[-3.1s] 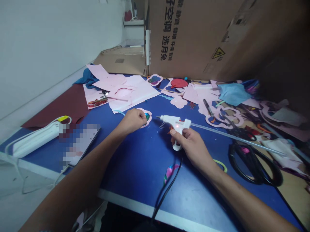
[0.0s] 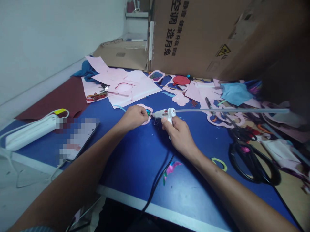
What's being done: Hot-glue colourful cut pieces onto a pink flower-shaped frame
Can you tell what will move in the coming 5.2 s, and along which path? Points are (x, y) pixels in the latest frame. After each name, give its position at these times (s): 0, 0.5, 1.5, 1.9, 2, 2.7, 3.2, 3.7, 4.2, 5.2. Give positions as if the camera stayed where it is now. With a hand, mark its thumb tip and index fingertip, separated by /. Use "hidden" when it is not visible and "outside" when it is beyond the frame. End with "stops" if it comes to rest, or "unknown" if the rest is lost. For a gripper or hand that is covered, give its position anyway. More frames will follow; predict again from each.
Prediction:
white hot glue gun: (167, 115) (166, 116) (165, 119) (164, 121) (164, 121) (179, 117) (184, 116) (186, 114) (188, 113) (190, 114)
left hand: (146, 118)/(144, 121) (146, 118)/(145, 121) (147, 118)/(145, 121) (146, 118)/(145, 121) (146, 118)/(145, 121) (144, 119)/(147, 120) (145, 118)/(150, 119) (145, 118)/(148, 120) (145, 120)/(153, 114) (146, 118)/(150, 109)
right hand: (162, 117)/(164, 127) (162, 118)/(164, 128) (161, 124)/(166, 134) (161, 125)/(166, 134) (161, 125)/(166, 135) (175, 119)/(174, 132) (181, 116)/(177, 129) (182, 115)/(180, 127) (184, 114)/(181, 127) (186, 113)/(180, 125)

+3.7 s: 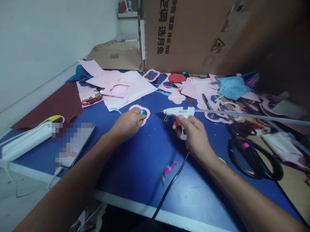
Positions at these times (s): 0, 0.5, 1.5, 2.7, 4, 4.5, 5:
white hot glue gun: (182, 113) (183, 112) (185, 113) (183, 113) (185, 113) (177, 117) (170, 129)
pink flower frame with colourful pieces: (141, 113) (141, 114) (142, 115) (142, 114) (138, 116) (132, 114) (130, 108)
left hand: (141, 120)/(145, 121) (142, 122)/(149, 114) (143, 119)/(146, 110) (144, 121)/(147, 112) (134, 115)/(139, 107) (128, 124)/(126, 113) (120, 112)/(124, 112)
right hand: (177, 114)/(176, 126) (179, 113)/(177, 126) (181, 112)/(176, 125) (179, 114)/(176, 125) (180, 112)/(175, 125) (174, 115)/(171, 118) (170, 130)/(166, 132)

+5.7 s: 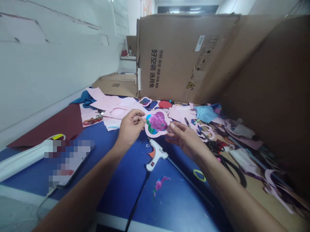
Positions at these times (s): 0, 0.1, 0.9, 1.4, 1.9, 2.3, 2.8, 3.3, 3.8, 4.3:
pink flower frame with colourful pieces: (157, 122) (162, 125) (165, 131) (165, 130) (165, 129) (165, 129) (157, 139) (158, 130) (160, 129) (163, 126)
left hand: (147, 120)/(144, 116) (154, 122)/(150, 116) (161, 128)/(159, 137) (156, 122)/(156, 131) (159, 125)/(156, 133) (163, 130)/(160, 133) (158, 128)/(152, 132) (156, 125)/(152, 131) (160, 127)/(158, 130) (162, 130)/(157, 135)
right hand: (168, 124)/(167, 126) (167, 126)/(167, 128) (166, 134)/(168, 134) (166, 133)/(168, 133) (167, 132)/(169, 134) (168, 132)/(169, 134) (162, 139)/(163, 138) (166, 134)/(168, 131) (164, 136)/(166, 132) (169, 133)/(171, 129)

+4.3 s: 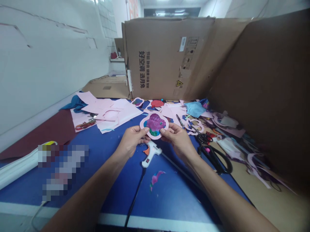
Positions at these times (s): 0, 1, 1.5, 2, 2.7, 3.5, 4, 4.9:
pink flower frame with colourful pieces: (155, 124) (156, 127) (161, 140) (160, 137) (154, 126) (154, 124) (155, 124) (155, 127)
left hand: (153, 128)/(149, 133) (153, 130)/(148, 134) (158, 138)/(150, 141) (157, 134)/(150, 138) (153, 128)/(148, 133) stops
right hand: (160, 130)/(162, 126) (160, 128)/(164, 124) (160, 129)/(163, 121) (162, 128)/(164, 123) (161, 129)/(164, 124) (156, 135)/(158, 127) stops

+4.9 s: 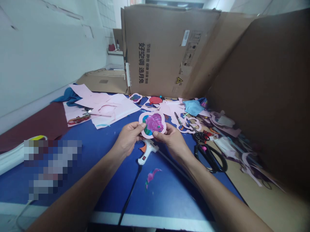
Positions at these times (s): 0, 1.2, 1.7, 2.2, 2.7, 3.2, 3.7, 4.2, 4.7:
white hot glue gun: (149, 148) (149, 148) (149, 148) (149, 148) (149, 148) (149, 148) (149, 148) (149, 148) (141, 147)
pink flower frame with colourful pieces: (153, 124) (154, 138) (154, 140) (148, 131) (149, 125) (150, 121) (152, 122) (151, 123) (125, 110)
left hand: (150, 123)/(148, 129) (154, 127)/(150, 132) (154, 127)/(150, 132) (145, 121)/(141, 126) (148, 121)/(146, 128) (148, 122)/(145, 128) (151, 125)/(150, 127) (150, 124)/(148, 127) (125, 113)/(121, 117)
right hand: (152, 134)/(155, 126) (157, 128)/(159, 122) (156, 129)/(158, 122) (158, 127)/(159, 123) (158, 128)/(159, 123) (158, 127)/(160, 122) (155, 131)/(158, 125) (156, 130)/(157, 125) (145, 157)/(139, 159)

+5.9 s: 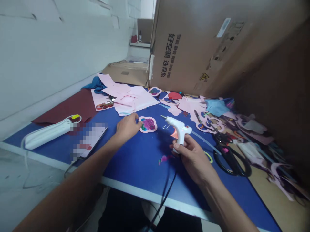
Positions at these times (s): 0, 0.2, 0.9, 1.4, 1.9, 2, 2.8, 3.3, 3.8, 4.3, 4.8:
white hot glue gun: (180, 128) (182, 126) (176, 128) (173, 130) (172, 129) (171, 130) (166, 130) (171, 129) (170, 128) (176, 128) (177, 127)
left hand: (143, 124)/(140, 121) (144, 126)/(149, 124) (145, 133)/(151, 129) (144, 131)/(147, 132) (144, 129)/(146, 132) (145, 129)/(147, 131) (146, 129)/(151, 131) (149, 131)/(151, 130) (149, 131)/(156, 127) (154, 133)/(159, 126) (149, 131)/(157, 125)
right hand: (173, 143)/(176, 136) (174, 140)/(176, 134) (171, 133)/(171, 135) (170, 134)/(169, 136) (171, 133)/(170, 134) (169, 134)/(168, 136) (166, 133)/(165, 137) (170, 131)/(168, 137) (170, 131)/(169, 137) (175, 130)/(172, 136) (175, 130)/(173, 135)

